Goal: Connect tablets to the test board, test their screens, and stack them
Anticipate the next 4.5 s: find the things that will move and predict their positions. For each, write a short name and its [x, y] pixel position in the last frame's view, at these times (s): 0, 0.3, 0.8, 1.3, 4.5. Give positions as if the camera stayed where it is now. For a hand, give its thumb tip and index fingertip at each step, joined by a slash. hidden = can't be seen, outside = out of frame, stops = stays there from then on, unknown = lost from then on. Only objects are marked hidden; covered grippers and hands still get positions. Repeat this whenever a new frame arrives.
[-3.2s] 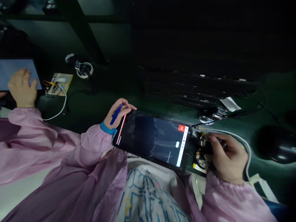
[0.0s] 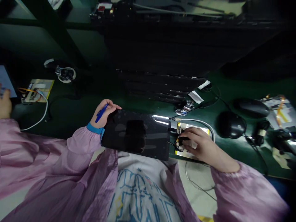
test board with yellow-edged battery: [193, 141] [192, 142] [192, 142] [192, 139] [190, 132]
right hand: [183, 142]/[179, 138] [182, 140]/[177, 139] [183, 140]/[178, 140] [183, 144]/[183, 143] [280, 15]/[252, 34]

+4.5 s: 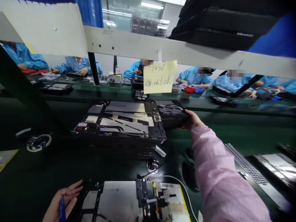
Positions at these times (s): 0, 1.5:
right hand: [185, 110]/[179, 116] [170, 117]/[167, 117]

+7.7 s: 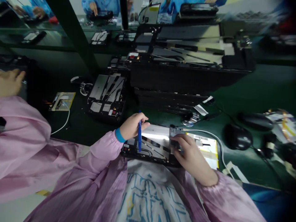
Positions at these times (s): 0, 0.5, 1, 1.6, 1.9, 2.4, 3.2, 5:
blue pen: [140, 136] [140, 132] [128, 136] [151, 146] [162, 135] [163, 143] [121, 154] [106, 100]
black tablet screen assembly: [152, 144] [154, 142] [157, 142] [157, 136] [159, 140] [159, 140] [159, 141] hidden
black tablet screen assembly: [187, 47] [187, 47] [187, 47] [187, 47] [187, 47] [187, 47] [187, 47] [171, 49]
left hand: [148, 125]/[145, 124] [144, 124]/[142, 123] [141, 123]/[142, 118] [171, 152]/[179, 151] [183, 145]/[183, 153] [175, 154]/[175, 155] [130, 139]/[130, 136] [122, 79]/[113, 76]
right hand: [175, 147]/[170, 141] [185, 148]/[185, 147] [189, 146]/[190, 135] [171, 148]/[167, 135] [202, 107]/[196, 111] [207, 112]/[204, 110] [189, 151]/[191, 138] [228, 52]/[223, 43]

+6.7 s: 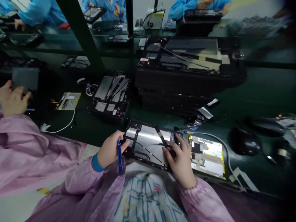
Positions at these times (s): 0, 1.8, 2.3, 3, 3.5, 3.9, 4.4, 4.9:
blue pen: [119, 155] hidden [107, 177] [108, 150] [143, 145] [197, 149] [189, 146] [191, 148]
black tablet screen assembly: [150, 146] [162, 133] [161, 151] [153, 139] [158, 139] [166, 142] stops
test board with yellow-edged battery: [207, 157] [207, 157] [207, 157] [207, 157] [207, 157] [207, 157] [215, 150] [215, 150]
right hand: [166, 148]/[166, 143] [187, 155]/[176, 141] [219, 137]/[180, 135] [186, 148]/[175, 144] [195, 141]/[193, 137] [214, 146]/[207, 143] [196, 161]/[196, 150] [196, 160]/[195, 149]

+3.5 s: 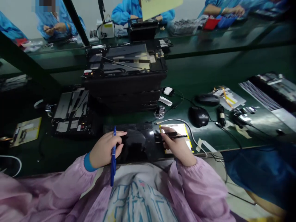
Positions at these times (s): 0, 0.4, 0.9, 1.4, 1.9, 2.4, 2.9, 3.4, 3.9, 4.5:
blue pen: [113, 156] [162, 140] [158, 139] [161, 140] [165, 141] [164, 140] [163, 140] [163, 139] [164, 139] [166, 133]
black tablet screen assembly: [131, 143] [139, 143] stops
left hand: [121, 145]/[120, 147] [167, 136]/[165, 134] [156, 132]/[160, 134] [158, 134]/[160, 135] [161, 133]/[163, 134] [159, 133]/[163, 134] [160, 133]/[163, 134] [162, 133]/[164, 134] [161, 132]/[164, 134] [172, 127]/[169, 127]
right hand: [160, 133]/[160, 129] [172, 133]/[169, 132] [167, 150]/[165, 141] [167, 150]/[165, 140] [168, 148]/[164, 140] [167, 149]/[166, 140] [167, 149]/[166, 140] [167, 149]/[166, 141] [167, 149]/[164, 141] [172, 143]/[165, 136]

